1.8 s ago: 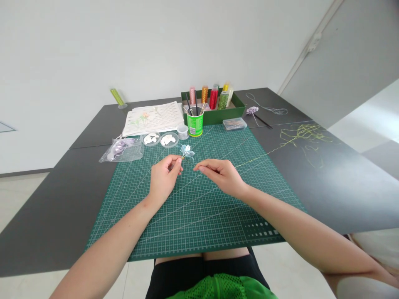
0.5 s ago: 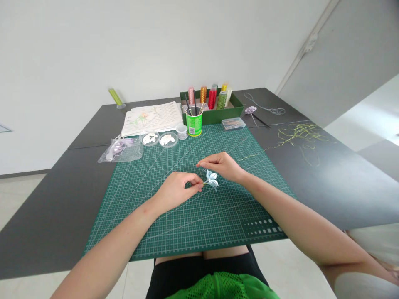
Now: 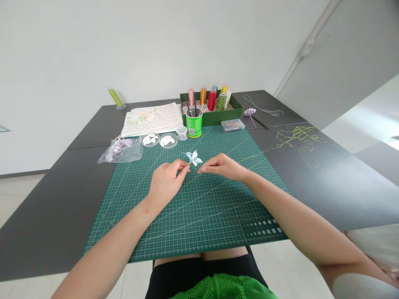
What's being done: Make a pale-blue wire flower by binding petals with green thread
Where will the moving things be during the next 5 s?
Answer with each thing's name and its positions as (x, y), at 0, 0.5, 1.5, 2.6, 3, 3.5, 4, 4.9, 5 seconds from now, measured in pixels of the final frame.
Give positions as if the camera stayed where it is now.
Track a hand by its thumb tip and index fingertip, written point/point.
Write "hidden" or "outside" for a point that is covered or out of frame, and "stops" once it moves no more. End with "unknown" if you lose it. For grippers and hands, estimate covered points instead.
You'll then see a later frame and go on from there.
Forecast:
pale-blue wire flower: (193, 159) (187, 153) (180, 150) (180, 152) (180, 150) (181, 150) (185, 153) (199, 166) (207, 175)
left hand: (185, 168)/(188, 169) (188, 162)/(186, 163) (185, 160)/(184, 161) (187, 162)/(185, 162) (187, 160)/(185, 161) (189, 161)/(186, 161) (190, 164)/(189, 164) (199, 176)/(197, 180) (202, 179)/(201, 185)
right hand: (200, 170)/(197, 174) (210, 148)/(206, 158) (202, 161)/(200, 168) (189, 179)/(187, 187) (191, 181)/(187, 182) (189, 184)/(196, 194) (212, 160)/(201, 165) (202, 168)/(201, 176) (203, 168)/(202, 175)

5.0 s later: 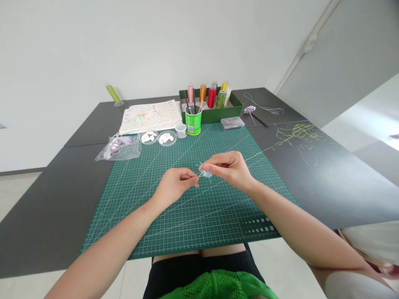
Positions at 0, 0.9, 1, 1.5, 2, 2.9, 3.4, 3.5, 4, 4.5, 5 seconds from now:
pale-blue wire flower: (206, 174) (212, 177) (210, 174) (194, 153) (183, 148) (208, 178) (211, 179) (210, 175) (194, 156) (189, 151) (185, 147)
left hand: (200, 177)/(200, 183) (204, 183)/(203, 187) (202, 180)/(201, 184) (191, 163)/(191, 166) (179, 155)/(180, 159) (199, 181)/(198, 187) (202, 182)/(200, 188) (201, 181)/(200, 185) (189, 163)/(188, 167) (186, 161)/(187, 161) (182, 158)/(182, 158)
right hand: (201, 166)/(201, 174) (199, 158)/(197, 162) (200, 158)/(199, 163) (202, 161)/(204, 166) (199, 173)/(200, 177) (204, 157)/(199, 161) (202, 157)/(199, 161) (201, 159)/(199, 162) (199, 167)/(198, 172) (199, 164)/(196, 172) (208, 148)/(208, 136)

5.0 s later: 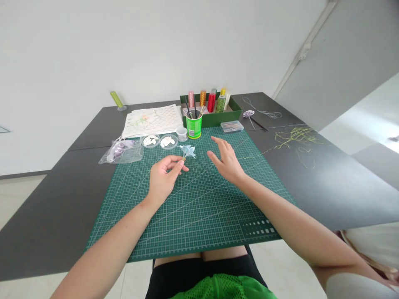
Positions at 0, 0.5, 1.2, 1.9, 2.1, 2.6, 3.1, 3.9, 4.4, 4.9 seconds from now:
pale-blue wire flower: (188, 151) (174, 147) (186, 153) (198, 167) (206, 180) (210, 183) (196, 162) (185, 154) (205, 178) (211, 185)
long green thread: (282, 144) (281, 145) (277, 144) stops
left hand: (184, 161)/(185, 161) (172, 156)/(174, 156) (183, 163)/(184, 162) (194, 174)/(194, 178) (199, 183)/(200, 188) (201, 187)/(200, 190) (191, 170)/(189, 174) (181, 161)/(180, 164) (198, 182)/(198, 186) (201, 189)/(200, 192)
right hand: (209, 152)/(209, 140) (197, 163)/(200, 175) (188, 180)/(182, 166) (199, 176)/(193, 177) (199, 171)/(194, 172) (199, 167)/(196, 169) unknown

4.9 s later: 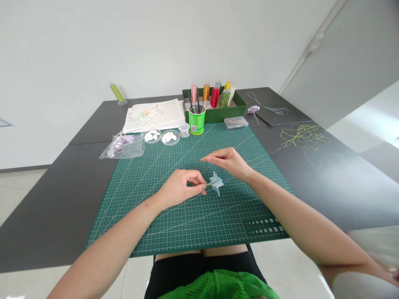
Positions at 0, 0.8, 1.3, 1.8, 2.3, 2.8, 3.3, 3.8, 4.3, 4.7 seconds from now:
pale-blue wire flower: (215, 183) (197, 157) (194, 154) (190, 149) (189, 149) (202, 159) (219, 183) (219, 181) (204, 159) (195, 151)
long green thread: (288, 142) (286, 143) (287, 143) (288, 143) (285, 141) (289, 140) (290, 141) (288, 141) (279, 141) (276, 141)
left hand: (205, 187)/(204, 190) (190, 164)/(190, 167) (189, 162)/(191, 162) (186, 157)/(186, 157) (185, 156)/(186, 156) (196, 166)/(198, 167) (208, 187)/(212, 188) (210, 186)/(207, 190) (197, 166)/(196, 170) (189, 159)/(188, 162)
right hand: (204, 159)/(200, 162) (203, 173)/(200, 177) (204, 170)/(199, 176) (213, 149)/(215, 145) (195, 171)/(190, 172) (208, 178)/(201, 176) (211, 168)/(204, 167) (208, 165)/(202, 166) (202, 172)/(200, 178) (204, 178)/(200, 180)

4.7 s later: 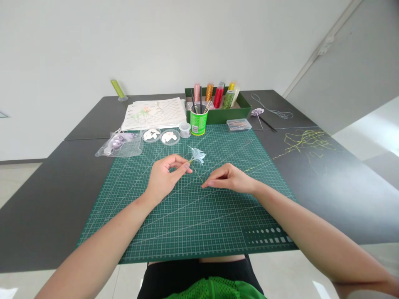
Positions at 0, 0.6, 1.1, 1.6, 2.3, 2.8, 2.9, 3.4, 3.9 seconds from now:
pale-blue wire flower: (197, 155) (199, 159) (213, 185) (217, 190) (214, 173) (201, 160) (202, 159) (194, 151) (196, 152)
left hand: (190, 164)/(189, 167) (192, 166)/(192, 169) (203, 188)/(203, 194) (208, 193)/(206, 200) (204, 180)/(203, 183) (193, 168)/(196, 168) (194, 168)/(196, 167) (190, 160)/(190, 160) (192, 161)/(191, 160)
right hand: (206, 186)/(201, 188) (213, 184)/(209, 189) (221, 166)/(209, 171) (219, 157)/(205, 171) (216, 156)/(213, 183) (220, 157)/(204, 181) (221, 156)/(205, 179) (222, 158)/(222, 162) (215, 162)/(204, 160)

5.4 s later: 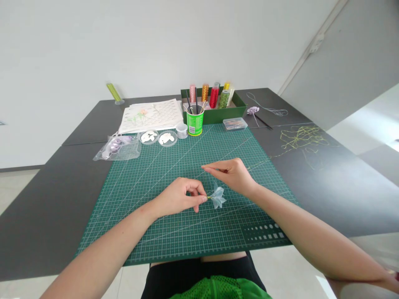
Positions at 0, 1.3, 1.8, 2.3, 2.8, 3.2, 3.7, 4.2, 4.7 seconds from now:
pale-blue wire flower: (216, 197) (188, 153) (205, 179) (213, 191) (216, 192) (217, 185) (197, 158) (196, 156) (187, 150)
left hand: (208, 199)/(204, 204) (182, 161)/(182, 166) (199, 181)/(197, 187) (206, 192)/(203, 197) (207, 194)/(204, 199) (207, 189)/(205, 192) (195, 167)/(191, 171) (192, 166)/(190, 165) (185, 160)/(183, 159)
right hand: (205, 169)/(201, 169) (203, 186)/(201, 189) (212, 177)/(207, 179) (212, 169)/(205, 171) (209, 166)/(203, 169) (207, 168)/(202, 171) (205, 172)/(201, 176) (207, 174)/(200, 179) (216, 153)/(217, 158)

